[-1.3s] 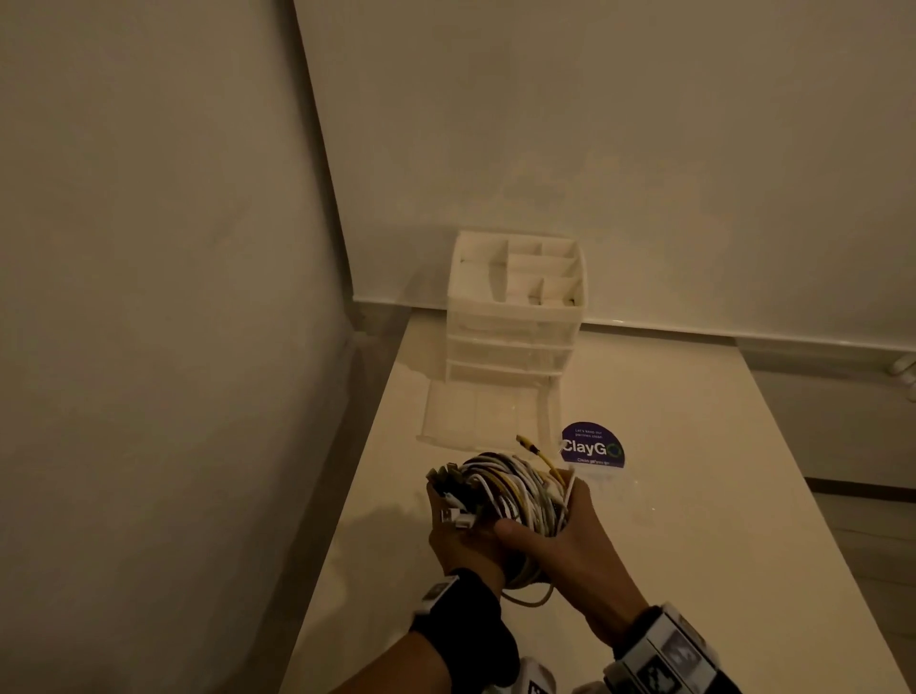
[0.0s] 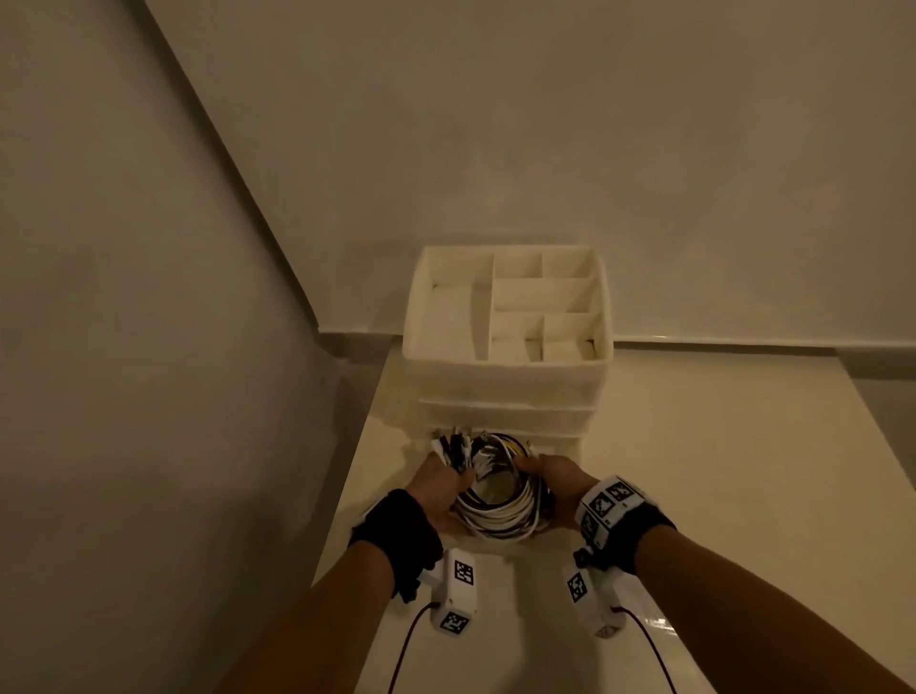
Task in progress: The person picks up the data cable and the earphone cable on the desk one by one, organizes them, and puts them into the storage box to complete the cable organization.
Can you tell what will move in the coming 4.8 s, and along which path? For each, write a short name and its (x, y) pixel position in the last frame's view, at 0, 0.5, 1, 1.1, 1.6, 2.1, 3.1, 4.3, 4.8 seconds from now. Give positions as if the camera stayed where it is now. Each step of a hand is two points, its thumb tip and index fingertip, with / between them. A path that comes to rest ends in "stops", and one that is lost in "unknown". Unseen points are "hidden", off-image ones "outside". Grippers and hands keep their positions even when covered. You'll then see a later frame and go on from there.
coiled bundle of cables: (494, 486) (484, 442) (473, 445) (471, 445) (467, 446) (482, 440) (472, 436) (470, 384) (470, 384)
clear plastic drawer: (501, 494) (501, 494) (501, 494) (501, 494) (501, 494) (501, 494) (501, 494) (501, 494) (496, 470)
left hand: (476, 468)/(474, 461) (483, 464)/(436, 450) (490, 480)/(477, 433) (499, 492)/(493, 444) (497, 492)/(483, 435) (494, 469)/(470, 426) (432, 435)/(423, 404) (398, 501)/(410, 413) (431, 494)/(424, 402)
right hand: (508, 461)/(508, 478) (521, 461)/(548, 435) (507, 498)/(517, 448) (508, 497)/(517, 446) (509, 499)/(521, 469) (505, 516)/(518, 479) (507, 456)/(583, 416) (589, 521)/(589, 422) (567, 510)/(572, 405)

